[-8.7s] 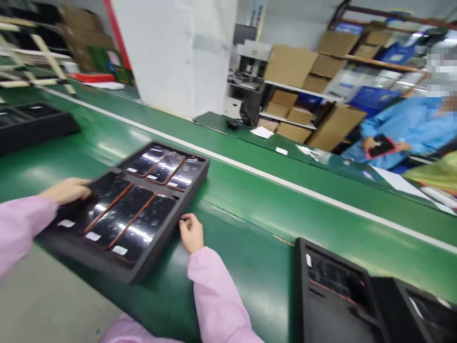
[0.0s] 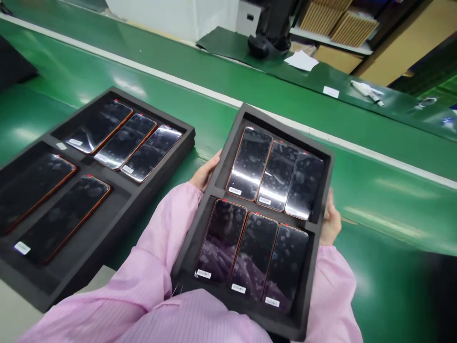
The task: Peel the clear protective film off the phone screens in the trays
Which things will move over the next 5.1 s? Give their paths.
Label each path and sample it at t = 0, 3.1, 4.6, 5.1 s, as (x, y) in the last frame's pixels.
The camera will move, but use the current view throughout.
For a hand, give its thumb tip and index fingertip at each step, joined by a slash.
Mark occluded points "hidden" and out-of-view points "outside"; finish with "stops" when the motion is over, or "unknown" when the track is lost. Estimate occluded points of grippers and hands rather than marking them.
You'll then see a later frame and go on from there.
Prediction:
clear protective screen film: (221, 241) (221, 229) stops
clear protective screen film: (286, 269) (280, 243) stops
clear protective screen film: (304, 186) (294, 181) stops

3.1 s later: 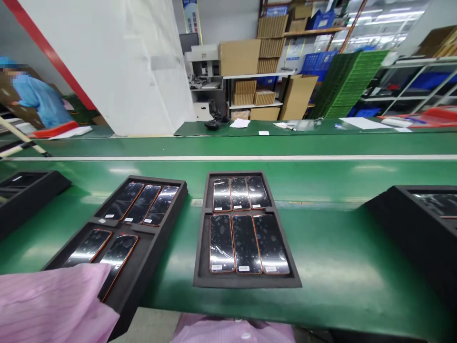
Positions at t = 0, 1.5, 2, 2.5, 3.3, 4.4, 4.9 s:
clear protective screen film: (221, 243) (221, 243) (221, 243) (221, 243) (223, 250) (228, 249) (226, 247)

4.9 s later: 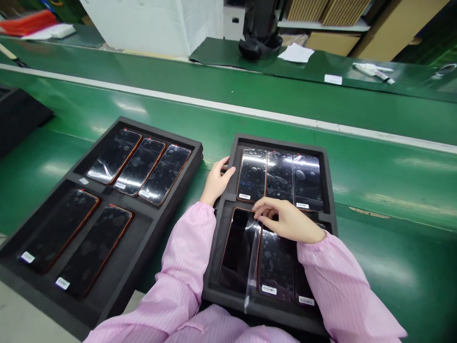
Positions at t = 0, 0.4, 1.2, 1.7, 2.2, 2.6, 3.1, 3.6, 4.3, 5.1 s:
black foam tray with six phones: (275, 217) (275, 217) (271, 214) (271, 216) (272, 215) (271, 215) (269, 215) (272, 214) (270, 215) (265, 216)
clear protective screen film: (251, 255) (239, 256) (241, 249) (233, 255) (236, 251) (241, 252) stops
right hand: (259, 217)/(254, 214) (253, 232)/(241, 216) (251, 217)/(247, 213) (240, 220)/(233, 221) (252, 206)/(244, 201) (286, 220)/(278, 217) (273, 223)/(269, 219) (290, 223)/(295, 231) (293, 229)/(291, 235) (277, 247)/(268, 234)

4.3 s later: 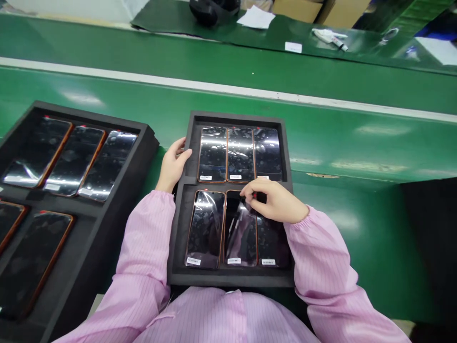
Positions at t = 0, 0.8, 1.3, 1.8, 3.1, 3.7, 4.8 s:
clear protective screen film: (242, 231) (240, 239) (240, 239) (248, 238) stops
clear protective screen film: (273, 240) (273, 240) (273, 240) (273, 240) (276, 234) (285, 240) (282, 245)
right hand: (251, 199)/(249, 204) (234, 217)/(225, 207) (239, 206)/(227, 201) (249, 187)/(241, 180) (288, 206)/(288, 213) (289, 201)/(296, 203) (276, 157)/(274, 148)

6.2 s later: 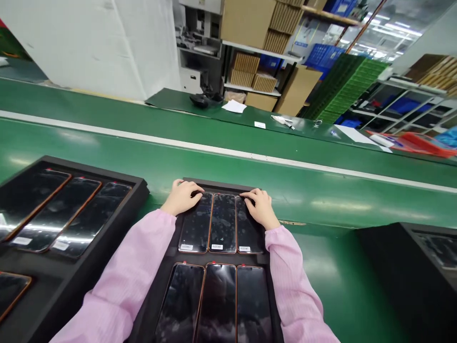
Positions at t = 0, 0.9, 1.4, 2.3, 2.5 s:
right hand: (246, 200)/(240, 197) (258, 202)/(258, 205) (258, 201)/(258, 204) (248, 201)/(242, 195) (254, 193)/(248, 186)

